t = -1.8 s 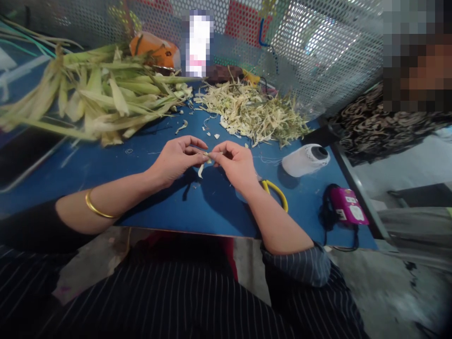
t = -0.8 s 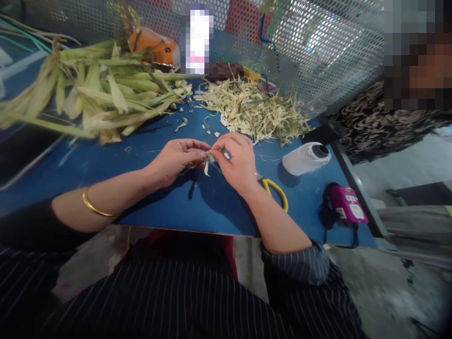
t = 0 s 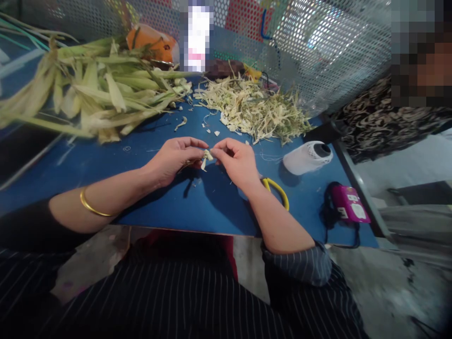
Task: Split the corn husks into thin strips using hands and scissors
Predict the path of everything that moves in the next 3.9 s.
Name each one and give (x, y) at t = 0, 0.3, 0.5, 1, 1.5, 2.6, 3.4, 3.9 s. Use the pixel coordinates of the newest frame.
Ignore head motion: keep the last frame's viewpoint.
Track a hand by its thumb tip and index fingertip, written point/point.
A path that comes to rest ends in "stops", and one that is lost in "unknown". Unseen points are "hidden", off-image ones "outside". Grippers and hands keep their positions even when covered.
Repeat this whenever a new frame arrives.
small pale corn husk piece: (206, 156) (206, 159) (205, 161) (202, 153) (199, 151) (196, 150) (199, 142) (201, 146)
red and yellow handled scissors: (273, 186) (273, 186) (273, 186) (258, 182) (270, 178) (225, 182) (246, 168) (228, 162)
left hand: (209, 154)/(209, 149) (213, 156)/(210, 159) (214, 155)/(210, 162) (207, 152)/(204, 156) (205, 150)/(203, 153) (203, 145)/(202, 150) (202, 143)/(203, 141) (204, 144)/(201, 142)
right hand: (212, 149)/(214, 154) (213, 149)/(213, 155) (212, 149)/(214, 154) (267, 197)/(270, 186) (271, 194)/(275, 170) (217, 189)/(218, 177) (235, 178)/(242, 159) (231, 165)/(233, 157)

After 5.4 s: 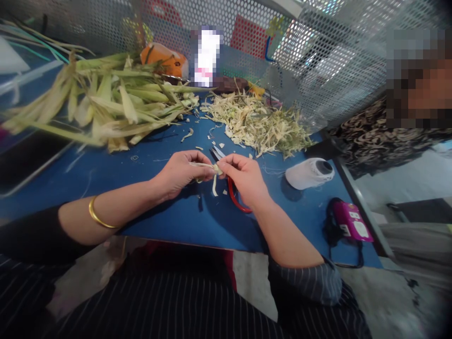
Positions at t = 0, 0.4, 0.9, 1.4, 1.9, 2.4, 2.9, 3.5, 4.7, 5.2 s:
small pale corn husk piece: (215, 171) (217, 168) (217, 164) (221, 162) (215, 162) (216, 162) (216, 158) (214, 157) (208, 149) (198, 145)
left hand: (218, 171)/(211, 168) (213, 151)/(211, 161) (220, 168)/(215, 166) (214, 168)/(212, 170) (213, 168)/(213, 168) (215, 165)/(217, 165) (219, 160)/(219, 158) (215, 153)/(216, 156) (213, 155)/(207, 151) (203, 145)/(198, 143)
right hand: (219, 162)/(219, 167) (222, 160)/(223, 165) (218, 162)/(220, 164) (223, 159)/(225, 166) (217, 161)/(222, 169) (220, 160)/(221, 162) (223, 160)/(221, 161) (222, 165)/(212, 163) (228, 160)/(226, 164) (243, 186)/(243, 166)

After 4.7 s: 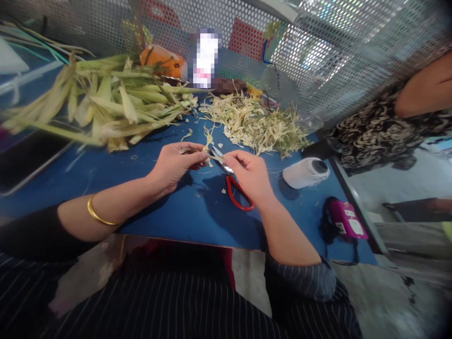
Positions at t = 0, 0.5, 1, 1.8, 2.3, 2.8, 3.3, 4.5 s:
small pale corn husk piece: (208, 149) (198, 145) (187, 133) (192, 138) (193, 138) (198, 137) (193, 143) (193, 140)
red and yellow handled scissors: (231, 176) (234, 174) (241, 166) (232, 171) (233, 172) (239, 166) (233, 173) (233, 173)
left hand: (212, 155)/(206, 151) (203, 145)/(198, 143) (192, 134)/(185, 133) (196, 140)/(192, 141) (196, 139)/(192, 138) (199, 145)/(194, 141) (204, 145)/(203, 147) (203, 153)/(203, 155)
right hand: (227, 159)/(225, 164) (241, 185)/(242, 166) (233, 176)/(239, 161) (226, 183)/(228, 165) (228, 183)/(229, 169) (226, 184)/(234, 157) (227, 184)/(230, 163) (232, 180)/(228, 167)

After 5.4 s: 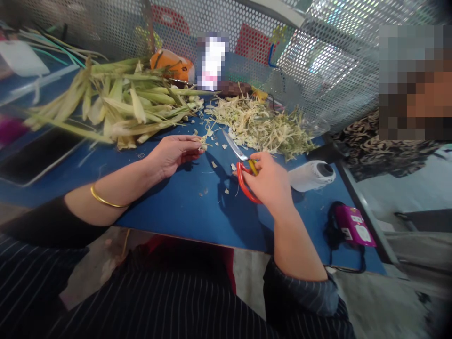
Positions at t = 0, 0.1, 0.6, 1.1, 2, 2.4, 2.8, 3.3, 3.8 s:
small pale corn husk piece: (203, 141) (203, 140) (209, 148) (212, 156) (211, 153) (209, 153) (208, 153) (209, 155) (206, 150)
red and yellow handled scissors: (244, 167) (237, 171) (221, 179) (224, 187) stops
left hand: (203, 145)/(201, 141) (203, 144)/(201, 139) (210, 151)/(209, 149) (211, 155)/(210, 154) (219, 157)/(214, 160) (217, 152)/(212, 157) (218, 155)/(211, 156) (219, 161)/(212, 161) (218, 159)/(209, 157)
right hand: (238, 169)/(251, 158) (234, 174)/(244, 164) (226, 179)/(229, 174) (221, 163)/(219, 158) (218, 163)/(217, 165) (220, 162)/(218, 168) (217, 167)/(216, 170) (222, 163)/(222, 171) (215, 168)/(218, 174)

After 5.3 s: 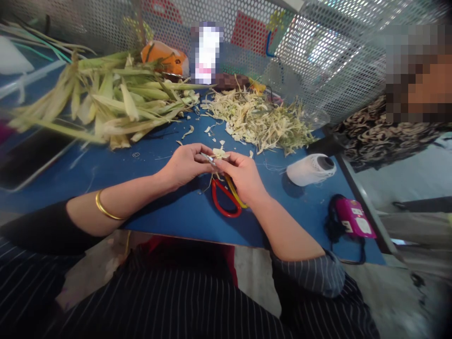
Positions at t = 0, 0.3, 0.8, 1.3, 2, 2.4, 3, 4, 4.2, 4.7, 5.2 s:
small pale corn husk piece: (218, 156) (224, 154) (230, 153) (234, 146) hidden hidden hidden hidden hidden hidden hidden
long pale green corn husk: hidden hidden hidden hidden hidden hidden (118, 82) (218, 144) (213, 141) (212, 142) (223, 135)
left hand: (221, 170)/(216, 159) (218, 166)/(216, 166) (218, 157)/(212, 165) (209, 150)/(207, 152) (210, 159)/(210, 162) (207, 155)/(209, 159) (130, 95)/(118, 96) (226, 148)/(225, 150) (225, 148)/(222, 150) (226, 149)/(222, 149) (232, 152)/(221, 166)
right hand: (216, 160)/(219, 164) (222, 156)/(224, 161) (234, 147)/(233, 152) (239, 144)/(238, 146) (213, 175)/(215, 166) (213, 175)/(214, 167) (214, 174)/(214, 166) (218, 158)/(220, 164) (221, 157)/(222, 166) (232, 149)/(231, 163) (242, 145)/(246, 146)

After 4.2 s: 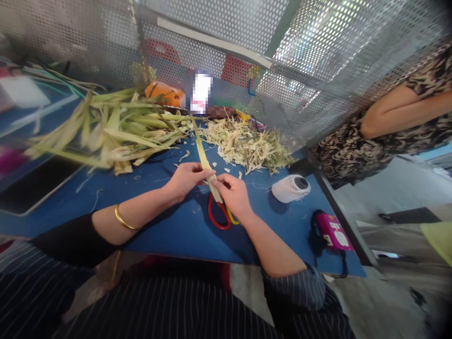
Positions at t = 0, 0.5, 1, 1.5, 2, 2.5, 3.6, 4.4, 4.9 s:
red and yellow handled scissors: (218, 206) (218, 206) (218, 206) (218, 206) (218, 206) (221, 194) (232, 189) (230, 188) (229, 182)
long pale green corn husk: (206, 167) (205, 168) (214, 162) (206, 171) (202, 168) (196, 161) (199, 160) (196, 160) (194, 158)
left hand: (216, 172)/(214, 173) (217, 173)/(214, 173) (221, 176)/(213, 188) (210, 171)/(205, 175) (214, 176)/(207, 179) (208, 165)/(203, 170) (207, 164)/(201, 170) stops
right hand: (213, 180)/(214, 187) (222, 174)/(221, 185) (230, 170)/(234, 170) (230, 171)/(224, 167) (223, 179)/(227, 175) (225, 203)/(224, 190) (220, 191)/(222, 178) (218, 191)/(220, 187) (225, 187)/(231, 178)

